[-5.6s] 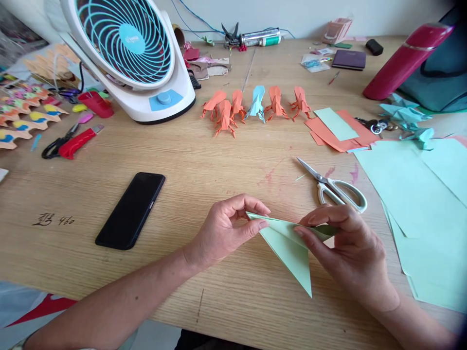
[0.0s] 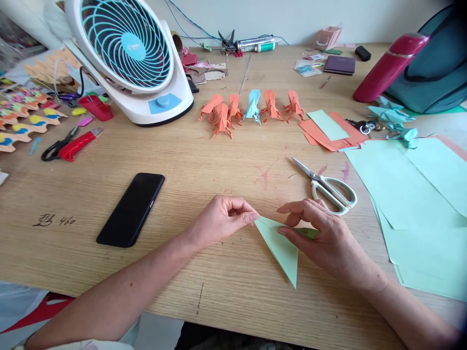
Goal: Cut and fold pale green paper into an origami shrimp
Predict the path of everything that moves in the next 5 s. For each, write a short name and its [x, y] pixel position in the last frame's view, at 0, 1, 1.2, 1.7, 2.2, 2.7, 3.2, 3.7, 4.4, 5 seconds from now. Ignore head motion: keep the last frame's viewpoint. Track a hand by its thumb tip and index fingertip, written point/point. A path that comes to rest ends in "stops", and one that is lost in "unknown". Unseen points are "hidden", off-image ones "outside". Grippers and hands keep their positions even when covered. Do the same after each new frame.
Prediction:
pale green folded paper triangle: [281, 242] [281, 226] [277, 218] [281, 223] [270, 247] [274, 249] [277, 226] [277, 212] [274, 208] [274, 206]
left hand: [261, 218]/[257, 224] [260, 215]/[254, 224] [259, 212]/[254, 221] [257, 214]/[254, 224] [260, 228]/[257, 236] [261, 229]/[257, 237] [257, 212]/[253, 222] [257, 209]/[253, 220] [247, 207]/[257, 210] [255, 208]/[263, 202]
right hand: [284, 226]/[281, 215] [300, 210]/[297, 194] [280, 224]/[284, 223] [297, 219]/[298, 191] [292, 253]/[284, 256] [291, 250]/[294, 256] [289, 226]/[285, 221] [286, 221]/[292, 230] [288, 217]/[283, 221] [286, 217]/[279, 221]

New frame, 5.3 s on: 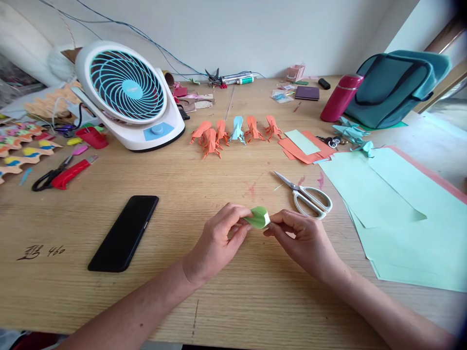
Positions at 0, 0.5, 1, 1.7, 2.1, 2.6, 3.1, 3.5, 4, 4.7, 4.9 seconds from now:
pale green folded paper triangle: [258, 218] [255, 220] [255, 220] [256, 220] [257, 220] [258, 220] [260, 223] [261, 225] [262, 227] [268, 225] [268, 225]
left hand: [247, 225]/[256, 221] [256, 227]/[260, 228] [257, 226]/[253, 237] [258, 228]/[256, 235] [258, 230]/[252, 228] [247, 228]/[249, 219] [255, 231]/[255, 226] [259, 238]/[257, 231] [262, 238]/[258, 239] [259, 236]/[244, 243] [260, 238]/[246, 244]
right hand: [270, 226]/[266, 231] [267, 230]/[264, 236] [266, 231]/[264, 240] [266, 232]/[266, 240] [267, 229]/[268, 239] [268, 226]/[269, 236] [261, 228]/[270, 237] [261, 226]/[268, 236] [258, 234]/[264, 240] [265, 227]/[272, 236] [266, 227]/[276, 237]

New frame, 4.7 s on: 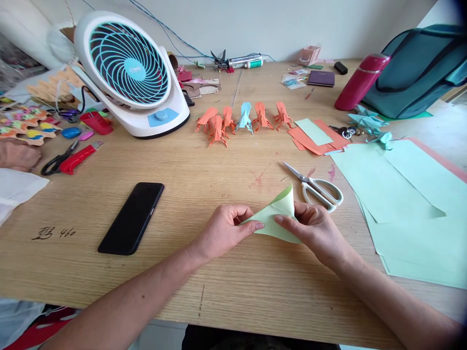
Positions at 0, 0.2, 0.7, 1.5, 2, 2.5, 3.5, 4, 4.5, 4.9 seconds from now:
pale green folded paper triangle: [276, 216] [277, 215] [284, 208] [268, 218] [266, 221] [260, 230] [259, 231] [264, 231] stops
left hand: [266, 226]/[251, 232] [268, 228]/[252, 233] [255, 215]/[254, 226] [264, 226]/[248, 232] [266, 227]/[255, 231] [266, 225]/[251, 230] stops
right hand: [274, 217]/[280, 226] [275, 217]/[283, 228] [286, 206]/[294, 219] [272, 221]/[282, 230] [269, 227]/[281, 236] [267, 226]/[277, 239] [269, 225]/[273, 236] [269, 225]/[275, 233] [267, 228]/[270, 230] [266, 230]/[275, 232]

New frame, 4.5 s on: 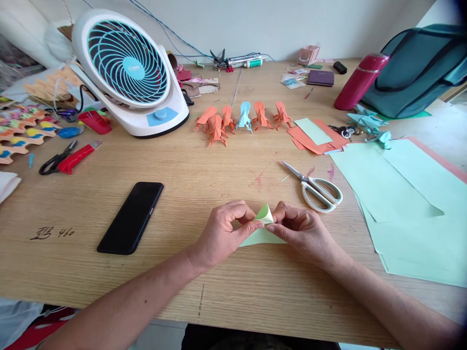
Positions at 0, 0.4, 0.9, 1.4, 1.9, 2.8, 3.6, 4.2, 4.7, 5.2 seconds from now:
pale green folded paper triangle: [263, 228] [263, 228] [267, 231] [270, 234] [272, 235] [268, 238] [255, 229] [252, 233] [249, 237] [245, 243]
left hand: [263, 221]/[253, 230] [263, 223]/[254, 232] [266, 227]/[254, 235] [269, 231]/[255, 237] [270, 234]/[256, 240] [268, 232]/[252, 240] [261, 216]/[244, 227] [268, 224]/[251, 228] [267, 226]/[254, 231] [263, 217]/[247, 225]
right hand: [267, 227]/[269, 229] [266, 229]/[274, 231] [268, 230]/[279, 233] [269, 234]/[278, 235] [268, 234]/[277, 236] [262, 236]/[277, 234] [267, 226]/[275, 238] [264, 228]/[269, 236] [261, 230]/[266, 240] [260, 235]/[268, 245]

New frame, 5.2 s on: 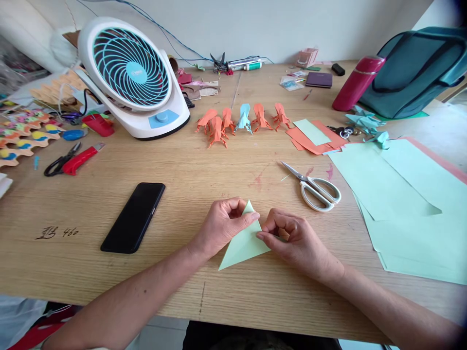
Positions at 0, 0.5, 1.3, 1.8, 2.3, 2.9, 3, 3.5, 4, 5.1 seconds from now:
pale green folded paper triangle: [245, 241] [246, 239] [263, 221] [267, 214] [272, 209] [272, 211] [274, 216] [271, 221] [268, 220] [245, 215]
left hand: [262, 216]/[247, 224] [250, 200]/[248, 210] [258, 210]/[250, 223] [251, 207]/[256, 212] [250, 205]/[254, 207] [255, 214]/[250, 215] [255, 217]/[251, 219] [253, 221]/[250, 226] [251, 209]/[248, 213] [243, 203]/[231, 213]
right hand: [259, 233]/[267, 243] [258, 233]/[266, 241] [268, 214]/[278, 225] [279, 205]/[287, 218] [284, 201]/[292, 213] [277, 205]/[282, 213] [276, 207]/[276, 213] [274, 210]/[278, 217] [279, 205]/[282, 217] [267, 226]/[267, 221]

